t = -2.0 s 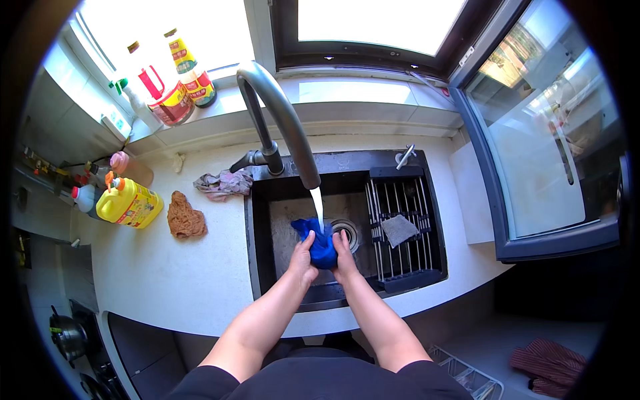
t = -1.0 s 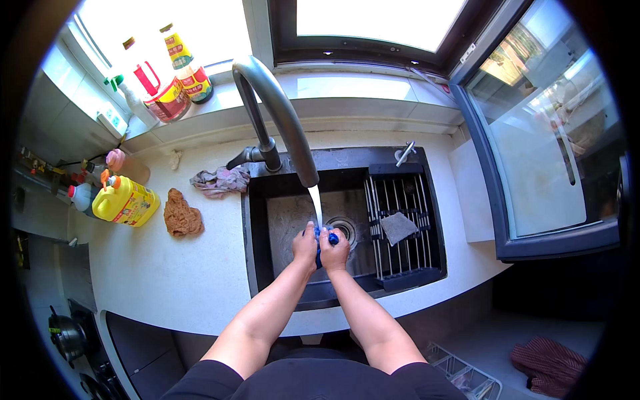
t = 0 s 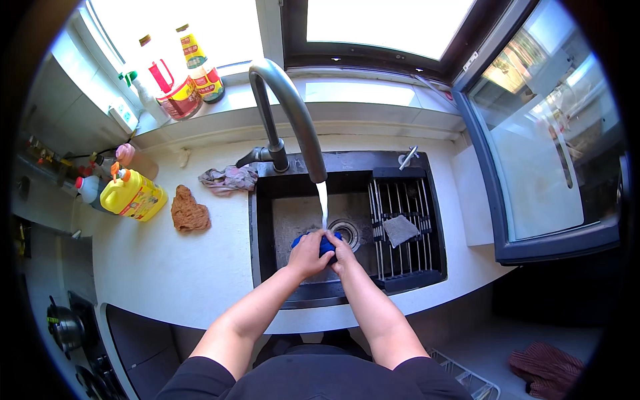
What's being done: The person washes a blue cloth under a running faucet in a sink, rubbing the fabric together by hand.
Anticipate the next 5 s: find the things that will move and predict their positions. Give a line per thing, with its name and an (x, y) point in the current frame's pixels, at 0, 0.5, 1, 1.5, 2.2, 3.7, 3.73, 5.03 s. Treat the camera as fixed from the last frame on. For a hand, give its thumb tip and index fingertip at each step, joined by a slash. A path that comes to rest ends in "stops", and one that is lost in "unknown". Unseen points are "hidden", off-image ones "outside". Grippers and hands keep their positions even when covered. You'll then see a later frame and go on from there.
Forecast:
blue cloth: (324, 245) (322, 230) (322, 255) (319, 246) (325, 249) (303, 256) (302, 255) (308, 250)
pinkish-grey rag: (229, 179) (229, 179) (229, 179) (229, 179) (229, 179) (231, 176) (230, 178) (311, 158)
left hand: (331, 251)/(322, 230) (306, 216)/(320, 227) (314, 252)/(322, 247) (302, 222)/(318, 231) (321, 234)/(321, 242) (245, 194)/(242, 171) (245, 194)/(242, 173) (300, 257)/(292, 254)
right hand: (329, 231)/(326, 233) (324, 221)/(335, 217) (338, 228)/(326, 231) (322, 237)/(328, 225) (333, 231)/(329, 240) (300, 248)/(305, 240) (298, 248)/(302, 241) (312, 265)/(315, 254)

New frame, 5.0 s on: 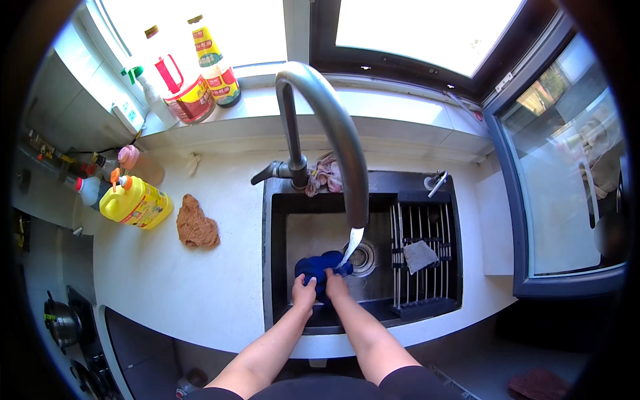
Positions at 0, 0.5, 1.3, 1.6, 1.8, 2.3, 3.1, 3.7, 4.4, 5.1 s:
blue cloth: (320, 269) (334, 283) (328, 270) (345, 272) (342, 283) (338, 278) (344, 270) (342, 273) (330, 261) (334, 264)
left hand: (311, 277)/(303, 273) (333, 261)/(337, 266) (337, 259)/(340, 262) (322, 262)/(332, 270) (335, 260)/(341, 264) (337, 273)/(339, 269) (329, 254)/(332, 250) (337, 257)/(338, 262) (318, 253)/(321, 256) (333, 274)/(333, 266)
right hand: (322, 284)/(326, 273) (353, 294)/(350, 288) (338, 260)/(331, 259) (355, 275)/(356, 261) (359, 292)/(348, 272) (330, 282)/(340, 253) (342, 272)/(363, 254) (348, 258)/(346, 261) (346, 258)/(344, 254) (338, 267)/(338, 263)

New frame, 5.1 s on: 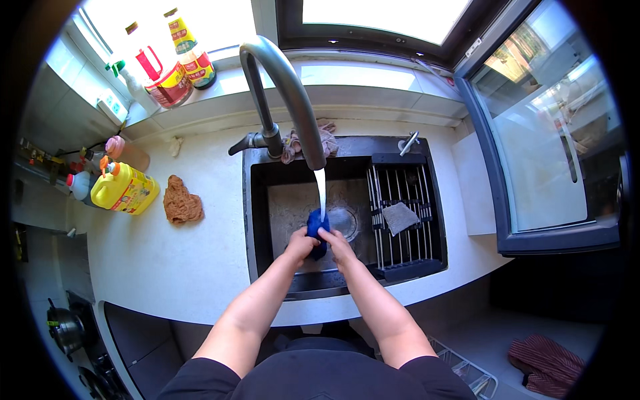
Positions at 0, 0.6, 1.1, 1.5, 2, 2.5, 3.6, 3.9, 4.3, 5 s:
blue cloth: (317, 230) (308, 227) (306, 230) (313, 236) (310, 232) (317, 246) (327, 238) (327, 246) (324, 248) (325, 256)
left hand: (317, 240)/(317, 233) (279, 194)/(274, 185) (283, 197)/(274, 194) (296, 228)/(304, 226) (305, 232)/(311, 236) (312, 239)/(316, 236) (323, 223)/(321, 232) (324, 229)/(321, 235) (310, 229)/(316, 236) (318, 234)/(315, 242)
right hand: (320, 231)/(321, 228) (314, 230)/(320, 225) (317, 242)/(318, 228) (316, 252)/(321, 238) (307, 244)/(314, 249) (325, 231)/(325, 229) (333, 223)/(329, 226) (330, 232)/(327, 236) (329, 229)/(327, 233) (326, 235)/(323, 239)

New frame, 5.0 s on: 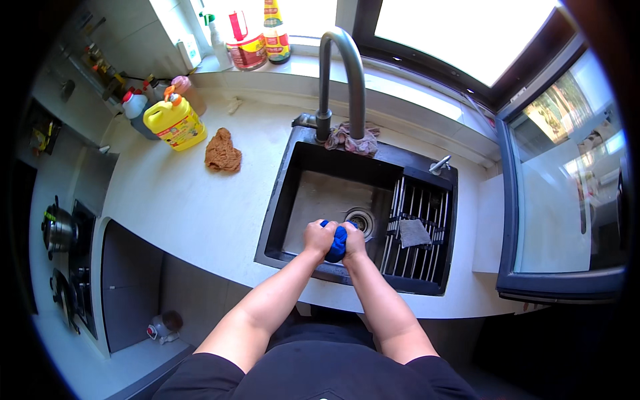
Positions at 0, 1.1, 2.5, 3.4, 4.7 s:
blue cloth: (336, 242) (198, 149) (259, 187) (311, 208) (306, 222)
yellow detergent jug with pump: (175, 123) (184, 125) (221, 169) (223, 176) (223, 176)
left hand: (336, 219)/(331, 227) (172, 119)/(170, 104) (217, 165)/(218, 141) (297, 195)/(319, 196) (271, 232)/(275, 215)
right hand: (343, 223)/(340, 226) (210, 122)/(208, 129) (281, 158)/(275, 167) (325, 213)/(336, 204) (280, 210)/(288, 213)

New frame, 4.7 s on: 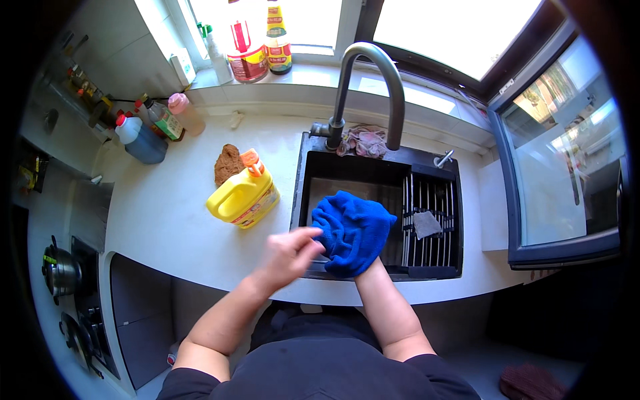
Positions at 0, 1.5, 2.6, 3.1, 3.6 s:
blue cloth: (351, 232) (358, 244) (349, 244) (353, 239) (351, 230)
left hand: (317, 247)/(318, 230) (318, 208)/(341, 213) (339, 218)/(354, 225) (350, 210)/(363, 216) (338, 210)/(352, 222)
right hand: (325, 225)/(331, 226) (337, 249)/(332, 225) (370, 209)/(365, 222) (371, 213)/(360, 220) (342, 230)/(350, 239)

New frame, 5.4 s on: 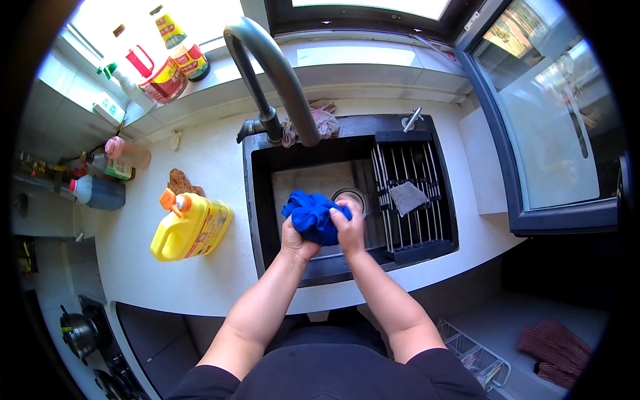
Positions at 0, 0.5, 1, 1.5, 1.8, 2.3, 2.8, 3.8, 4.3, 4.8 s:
blue cloth: (315, 217) (305, 225) (319, 230) (321, 217) (319, 207) (301, 194) (325, 195) (319, 196) (314, 202) (315, 213)
left hand: (302, 202)/(314, 201) (303, 206)/(304, 219) (308, 215)/(319, 213) (315, 234)/(312, 203) (276, 178)/(258, 153) (247, 154)/(232, 135) (250, 149)/(232, 134) (314, 203)/(299, 172) (245, 137)/(224, 135) (300, 202)/(307, 200)
right hand: (329, 212)/(335, 210) (290, 244)/(298, 253) (333, 201)/(334, 213) (325, 219)/(331, 200) (323, 187)/(328, 184) (330, 169)/(320, 174) (346, 178)/(344, 182) (324, 185)/(327, 180) (307, 203)/(321, 186) (324, 206)/(323, 206)

